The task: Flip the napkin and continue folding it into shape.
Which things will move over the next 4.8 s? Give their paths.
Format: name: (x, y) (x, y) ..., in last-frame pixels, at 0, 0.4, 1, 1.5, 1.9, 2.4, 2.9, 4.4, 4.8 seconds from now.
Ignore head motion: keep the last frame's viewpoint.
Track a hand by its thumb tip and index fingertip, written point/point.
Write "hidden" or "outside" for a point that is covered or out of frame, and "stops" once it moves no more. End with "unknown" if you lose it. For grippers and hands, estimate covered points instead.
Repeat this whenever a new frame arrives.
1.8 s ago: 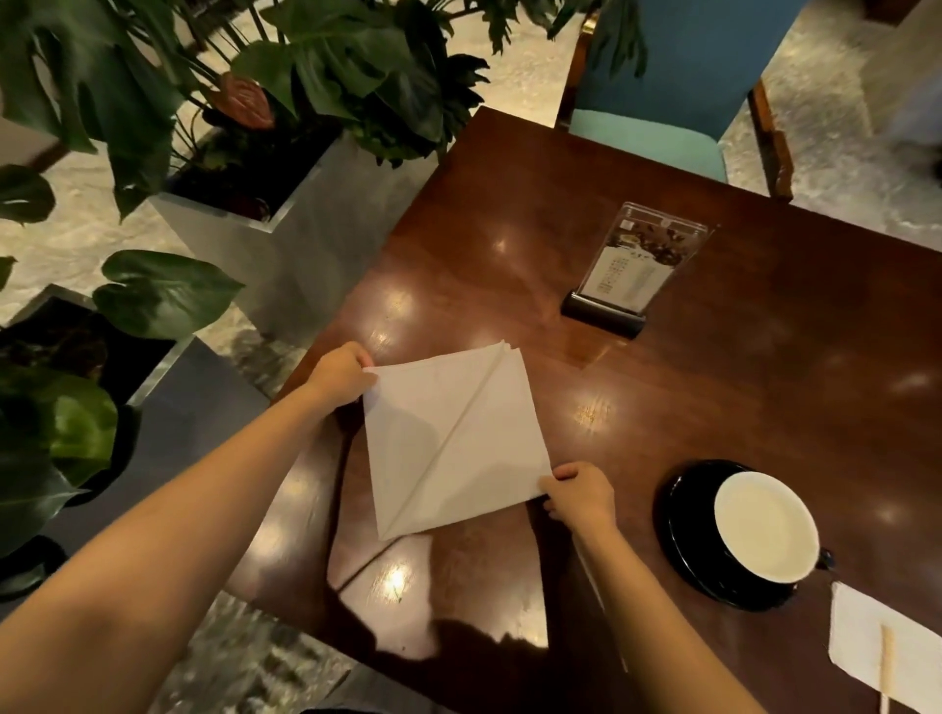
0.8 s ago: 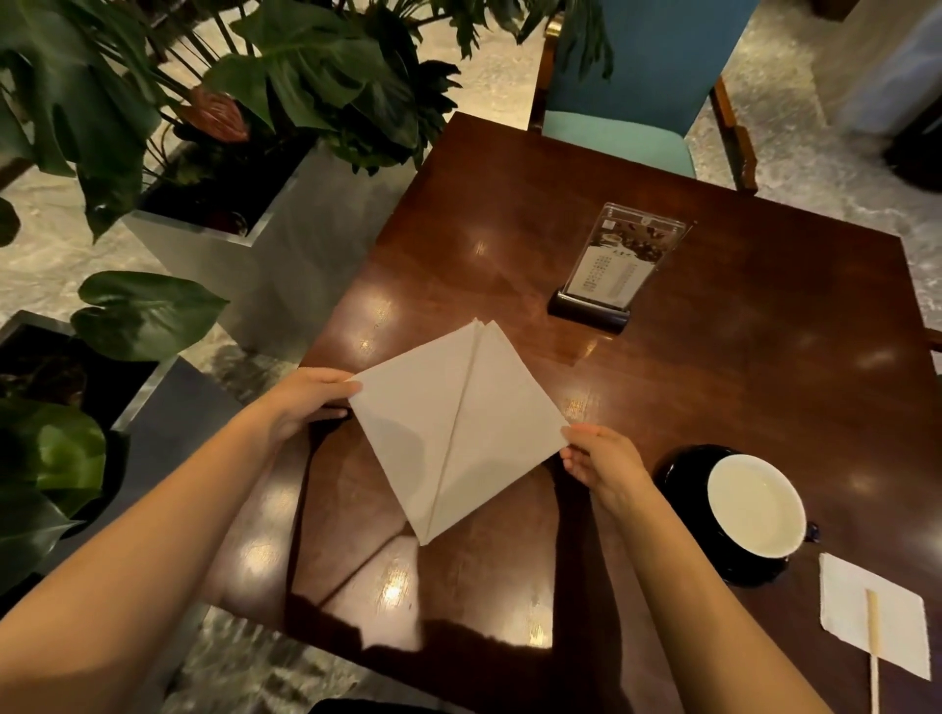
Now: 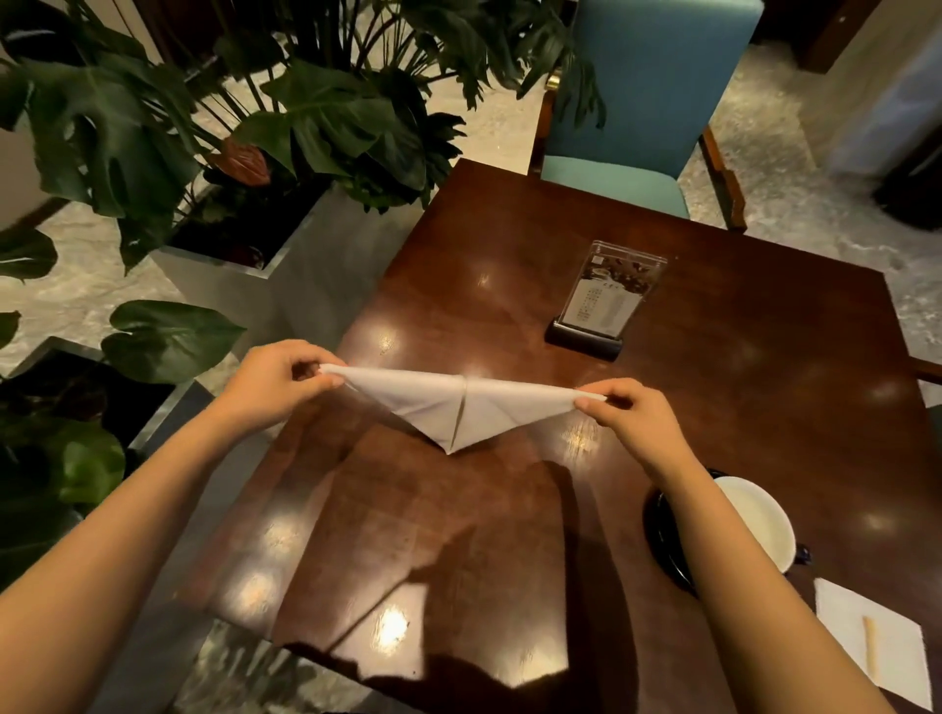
white cloth napkin: (459, 408) (454, 470) (462, 465) (461, 464) (460, 466) (462, 463) (449, 458) (427, 458) (450, 476)
left hand: (342, 382)/(354, 373) (347, 419)/(356, 418) (372, 425)/(356, 417) (433, 516)/(414, 496) (439, 516)/(419, 499) (474, 524)/(461, 508) (466, 521)/(466, 518) (429, 500)/(433, 495) (430, 515)/(432, 496)
right hand: (578, 400)/(575, 393) (558, 441)/(560, 439) (561, 429)/(571, 432) (488, 545)/(482, 519) (491, 552)/(478, 521) (547, 483)/(529, 465) (466, 479)/(467, 453) (425, 458)/(421, 429) (401, 396)/(399, 362)

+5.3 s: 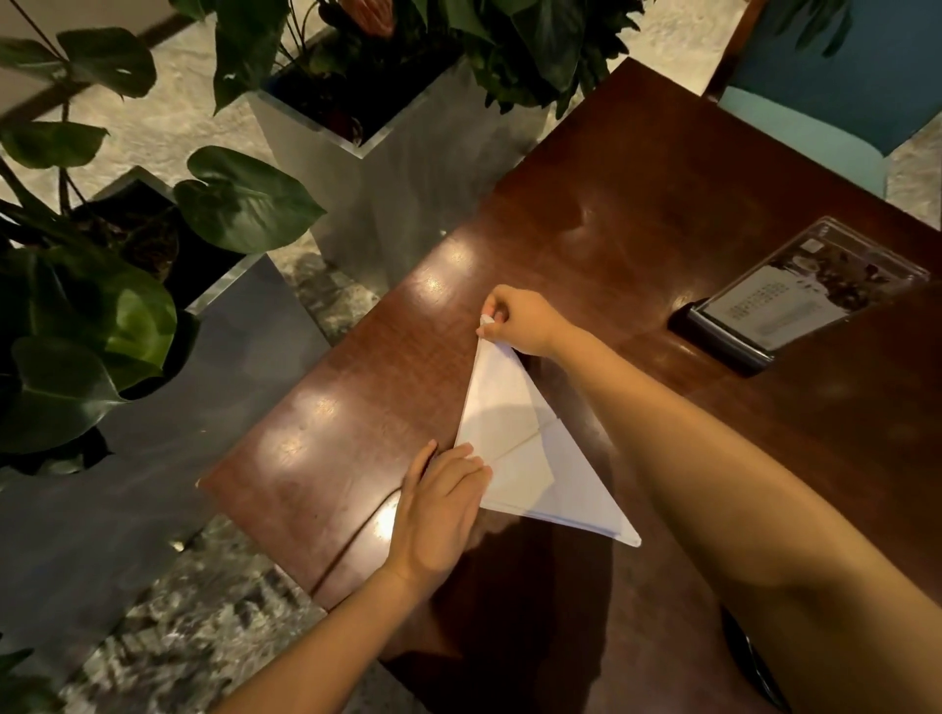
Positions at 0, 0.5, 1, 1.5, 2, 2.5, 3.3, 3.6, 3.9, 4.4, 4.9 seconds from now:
white cloth napkin: (523, 449) (520, 444) (523, 442) (526, 456) (524, 450) (523, 449) (507, 421) (499, 418) (505, 413) (517, 447) (525, 445)
left hand: (482, 487)/(492, 470) (463, 462)/(446, 429) (461, 464)/(447, 445) (456, 472)/(446, 463) (453, 469)/(447, 469) (463, 478)/(451, 479) (447, 453)/(437, 403) (439, 433)/(441, 394) (446, 426)/(440, 375) (452, 453)/(462, 447) (460, 446)/(475, 434)
right hand: (476, 329)/(488, 321) (494, 314)/(496, 315) (542, 364)/(555, 385) (564, 439)/(569, 441) (564, 434)/(568, 436) (556, 423)/(563, 430) (555, 414)/(549, 379) (547, 413)/(536, 389) (560, 403)/(551, 383) (543, 418)/(541, 427) (555, 414)/(548, 416)

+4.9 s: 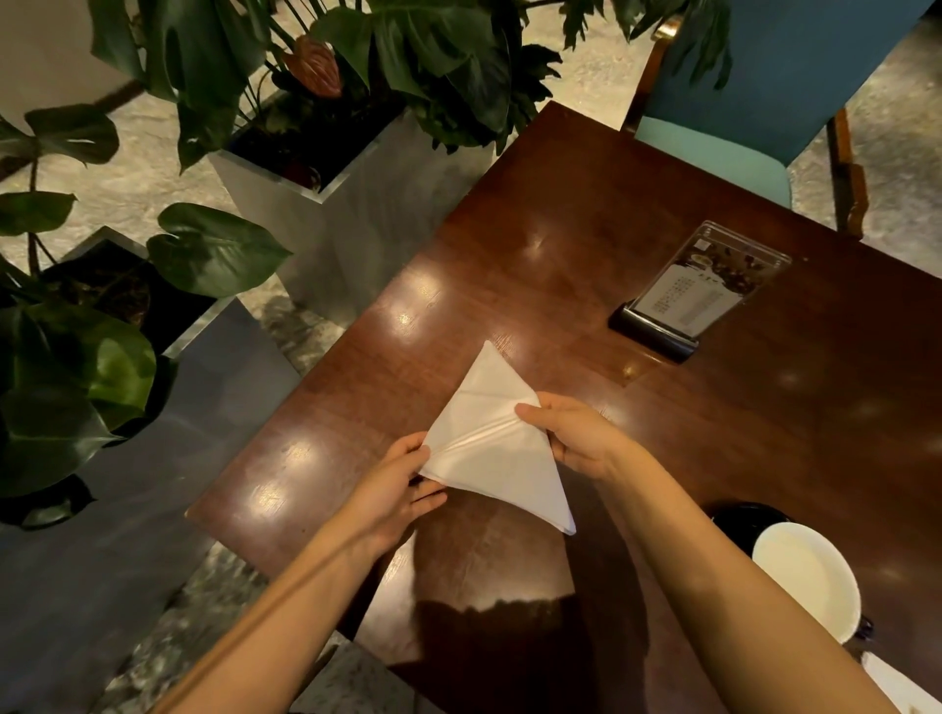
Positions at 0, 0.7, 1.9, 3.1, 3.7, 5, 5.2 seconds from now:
white cloth napkin: (490, 440) (492, 410) (486, 427) (490, 419) (477, 420) (495, 436) (483, 447)
left hand: (432, 448)/(445, 436) (450, 400)/(448, 358) (422, 438)/(432, 414) (411, 427)/(421, 415) (467, 416)/(455, 386) (526, 397)/(503, 398) (498, 396)/(482, 406)
right hand: (514, 410)/(508, 412) (535, 403)/(531, 375) (537, 462)/(544, 446) (549, 460)/(543, 442) (479, 401)/(489, 361) (508, 422)/(502, 427) (517, 433)/(517, 448)

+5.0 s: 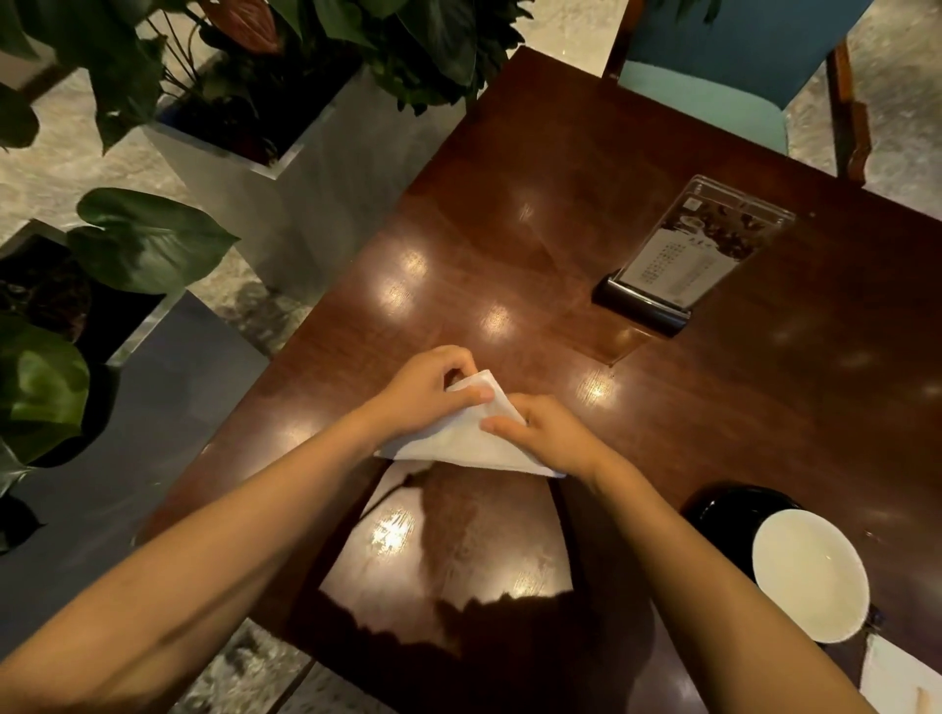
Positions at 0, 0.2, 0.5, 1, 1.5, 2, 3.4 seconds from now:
white cloth napkin: (468, 434) (457, 447) (455, 458) (472, 438) (499, 406) (546, 416) (613, 482)
left hand: (499, 391)/(474, 394) (470, 389)/(452, 402) (463, 452)/(467, 455) (447, 466)/(454, 468) (457, 417)/(442, 439) (465, 407)/(477, 418) (602, 561)/(593, 539)
right hand: (482, 418)/(478, 422) (494, 429)/(495, 444) (491, 440)/(499, 462) (504, 431)/(501, 449) (533, 411)/(532, 432) (595, 432)/(597, 447) (649, 428)/(638, 422)

